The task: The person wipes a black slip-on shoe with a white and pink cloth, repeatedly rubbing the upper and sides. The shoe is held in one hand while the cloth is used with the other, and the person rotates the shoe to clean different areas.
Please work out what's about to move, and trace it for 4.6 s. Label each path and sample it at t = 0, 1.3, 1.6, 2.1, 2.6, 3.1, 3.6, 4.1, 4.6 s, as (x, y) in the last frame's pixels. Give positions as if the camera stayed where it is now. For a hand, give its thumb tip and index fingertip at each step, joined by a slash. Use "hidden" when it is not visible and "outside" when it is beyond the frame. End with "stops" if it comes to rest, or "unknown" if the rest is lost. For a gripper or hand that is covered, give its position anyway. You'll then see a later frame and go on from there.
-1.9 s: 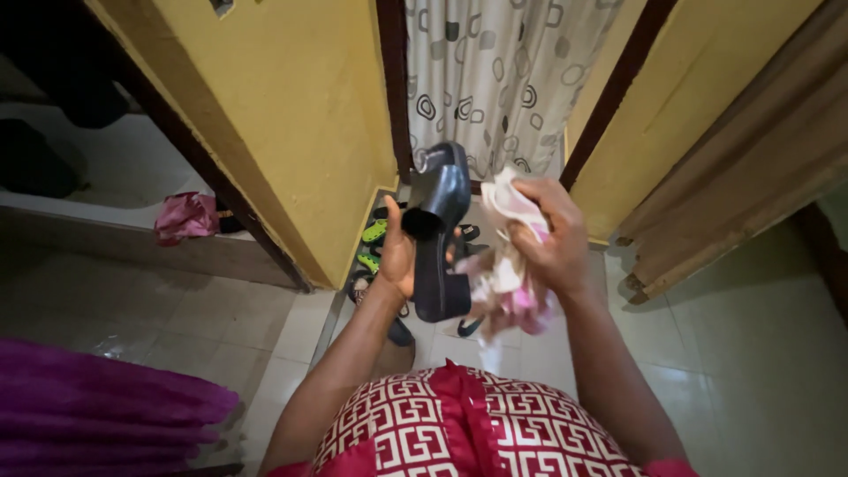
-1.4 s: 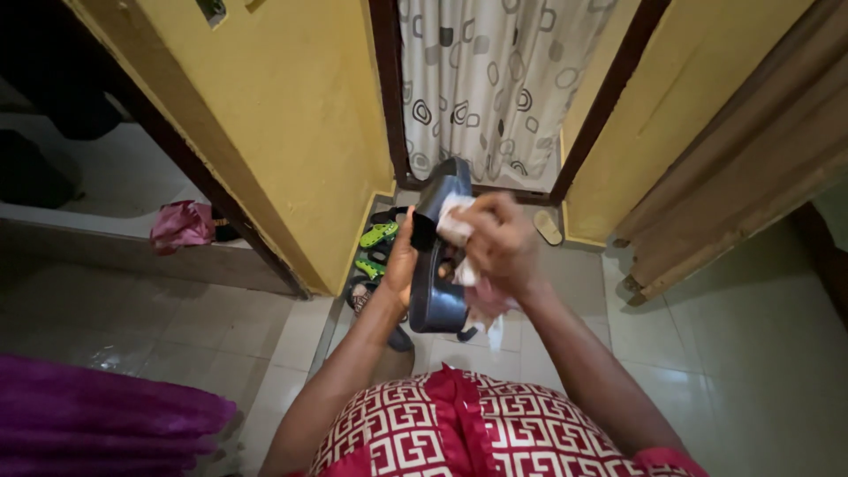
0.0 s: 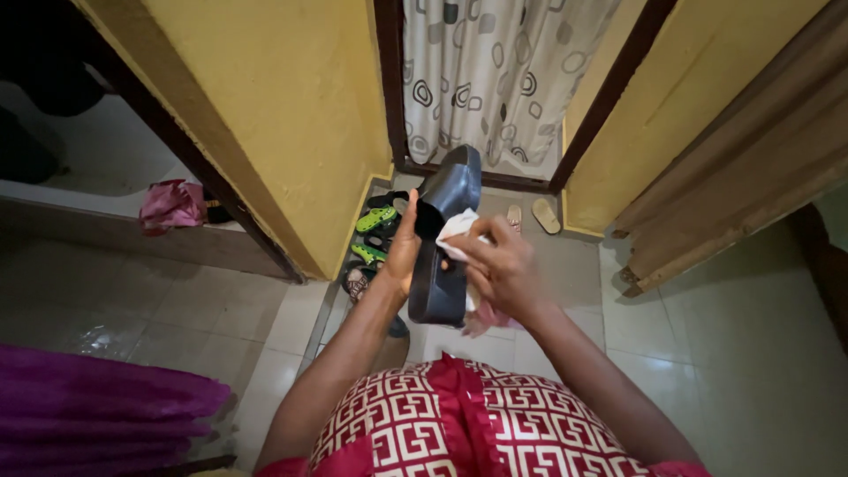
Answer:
black slip-on shoe: (439, 235) (439, 224) (458, 226) (461, 232) (475, 226) (462, 242) (466, 240) (472, 229) (464, 241)
white and pink cloth: (469, 265) (532, 303) (498, 263) (472, 283) (485, 296) (489, 291) (497, 292) (507, 314) (486, 300)
left hand: (408, 195)/(463, 210) (455, 234)/(430, 204) (463, 253)/(450, 201) (462, 261)/(461, 208) (458, 255)/(467, 216) (445, 261)/(458, 214) (443, 259)/(460, 212) (450, 249)/(468, 207) (450, 253)/(449, 230)
right hand: (466, 266)/(449, 242) (528, 255)/(513, 242) (487, 234)/(500, 224) (469, 251)/(467, 235) (465, 264)/(458, 248) (478, 241)/(478, 227) (489, 239)/(492, 223) (468, 266)/(464, 251) (473, 256)/(472, 238)

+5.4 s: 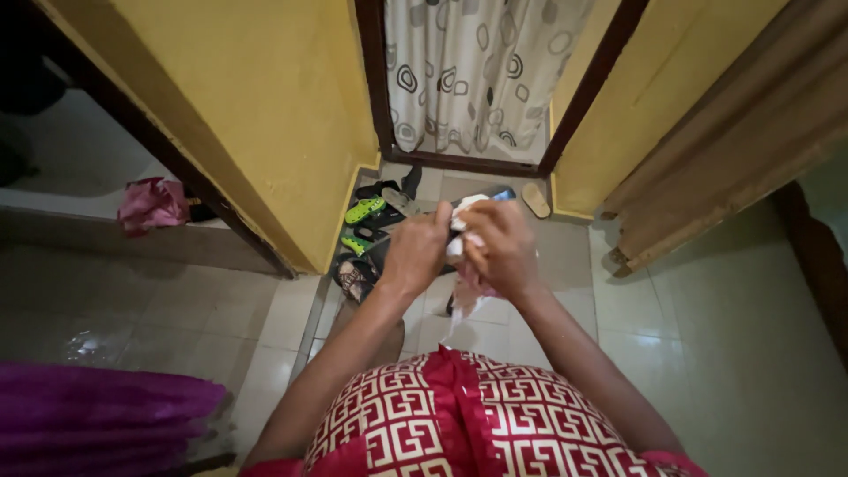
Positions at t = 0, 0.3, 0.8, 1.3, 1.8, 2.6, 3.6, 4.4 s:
black slip-on shoe: (454, 223) (461, 224) (462, 225) (473, 226) (477, 220) (473, 221) (458, 234) (459, 226)
white and pink cloth: (468, 265) (491, 262) (486, 262) (496, 257) (517, 247) (499, 255) (509, 255) (503, 268)
left hand: (438, 232)/(441, 222) (441, 241)/(443, 197) (440, 242)/(446, 174) (450, 249)/(458, 197) (443, 246)/(463, 202) (441, 237)/(458, 198) (465, 246)/(452, 210) (436, 219)/(445, 195)
right hand: (468, 239)/(464, 217) (501, 203)/(502, 184) (504, 204)/(503, 189) (529, 190)/(530, 177) (532, 178)/(534, 171) (527, 191)/(530, 184) (504, 204)/(507, 190) (513, 206)/(514, 180)

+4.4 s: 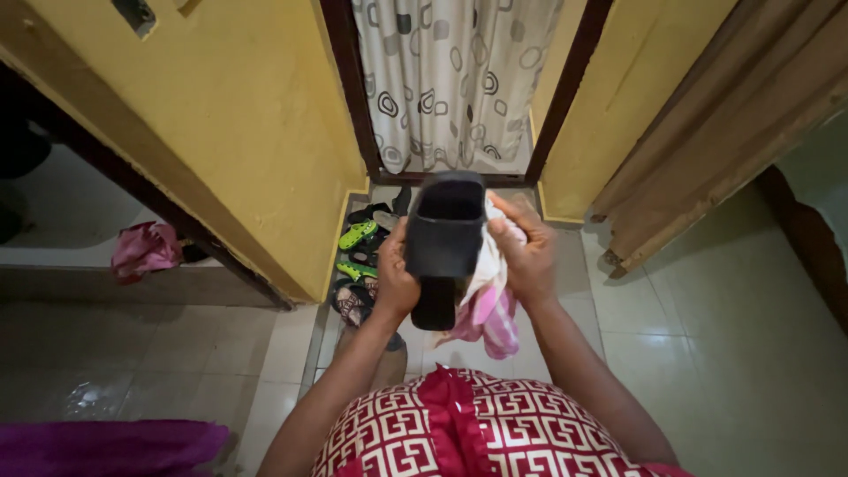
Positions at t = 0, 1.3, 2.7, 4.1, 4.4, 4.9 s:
black slip-on shoe: (444, 246) (433, 251) (432, 266) (429, 255) (437, 259) (441, 264)
white and pink cloth: (488, 285) (464, 285) (474, 297) (473, 333) (484, 337) (488, 324)
left hand: (420, 241)/(427, 217) (423, 244)/(432, 231) (433, 246)/(441, 247) (401, 227)/(439, 229) (382, 226)/(432, 236) (420, 249)/(442, 243)
right hand: (490, 223)/(490, 198) (464, 251)/(464, 231) (476, 236)/(476, 221) (443, 280)/(419, 259) (452, 265)/(431, 236) (473, 256)/(457, 220)

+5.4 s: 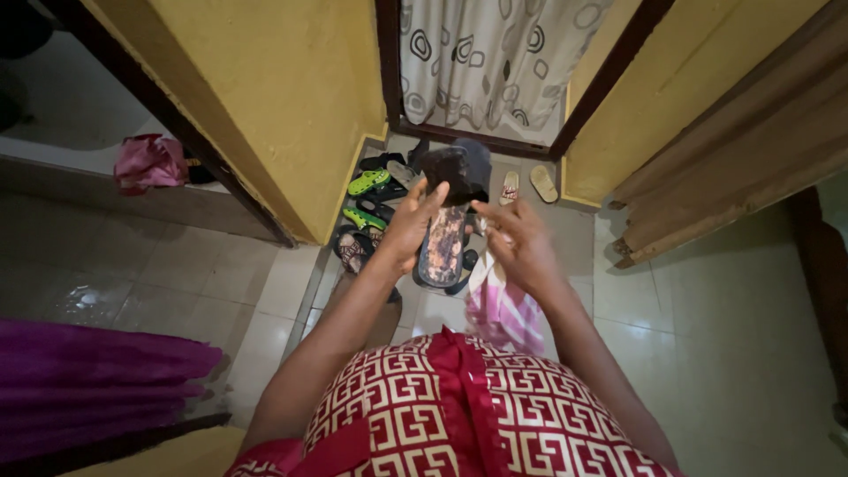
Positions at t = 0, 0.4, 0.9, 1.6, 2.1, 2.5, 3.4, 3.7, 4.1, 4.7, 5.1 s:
black slip-on shoe: (450, 212) (449, 208) (444, 210) (436, 206) (435, 207) (436, 206) (439, 221) (441, 219) (443, 204) (433, 197) (430, 199)
white and pink cloth: (498, 302) (499, 306) (499, 313) (496, 307) (496, 309) (493, 306) (489, 302) (490, 301) (486, 295) (484, 287) (486, 286)
left hand: (444, 186)/(452, 179) (440, 183)/(446, 176) (432, 177)/(438, 176) (417, 160)/(449, 179) (428, 170)/(427, 171) (417, 165)/(443, 172) (389, 164)/(446, 188) (428, 181)/(452, 188) (439, 202)/(444, 177) (445, 191)/(450, 192) (444, 203)/(440, 188)
right hand: (490, 234)/(478, 203) (479, 245)/(465, 212) (471, 251)/(460, 210) (466, 249)/(452, 203) (466, 247)/(453, 200) (463, 245)/(457, 197) (467, 246)/(463, 200) (467, 243)/(466, 200) (471, 245)/(473, 195) (478, 247)/(488, 199) (485, 243)/(488, 222)

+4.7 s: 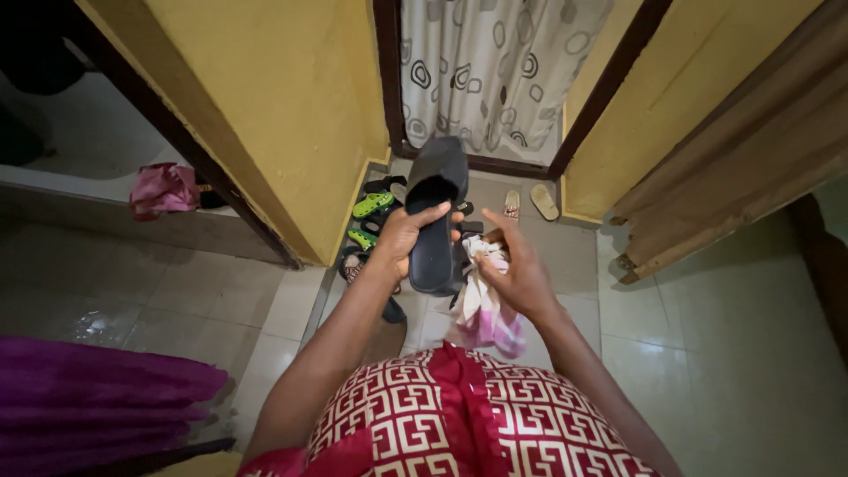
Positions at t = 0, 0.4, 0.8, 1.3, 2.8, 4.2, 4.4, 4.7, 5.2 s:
black slip-on shoe: (435, 212) (431, 214) (440, 219) (442, 218) (449, 231) (430, 216) (438, 219) (450, 213) (457, 218)
white and pink cloth: (485, 298) (487, 297) (495, 246) (492, 288) (491, 285) (497, 287) (501, 270) (470, 246) (482, 278)
left hand: (445, 206)/(450, 207) (445, 217)/(441, 203) (455, 227)/(445, 207) (455, 227)/(442, 199) (439, 205)/(460, 218) (440, 232)/(426, 207) (445, 244)/(426, 198) (456, 245)/(442, 191) (446, 247)/(450, 186)
right hand: (478, 259)/(487, 212) (485, 255)/(488, 235) (506, 204)/(517, 181) (474, 241)/(492, 223) (478, 235)/(491, 220) (501, 243)/(502, 222) (526, 233)/(526, 205) (474, 253)/(465, 233) (490, 241)/(484, 214)

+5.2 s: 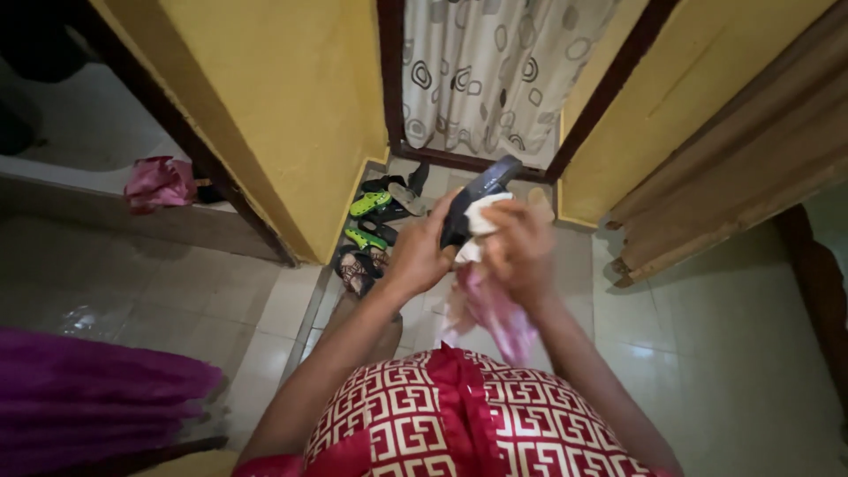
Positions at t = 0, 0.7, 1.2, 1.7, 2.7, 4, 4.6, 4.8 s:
white and pink cloth: (485, 278) (475, 278) (503, 286) (494, 271) (478, 293) (498, 280) (494, 289) (493, 289)
left hand: (449, 246)/(455, 186) (448, 249)/(452, 189) (442, 243)/(444, 179) (449, 247)/(456, 185) (444, 242)/(448, 175) (462, 227)/(457, 199) stops
right hand: (494, 241)/(489, 214) (486, 241)/(480, 225) (537, 240)/(524, 225) (486, 217)/(497, 204) (464, 248)/(468, 238) (482, 247)/(500, 222) stops

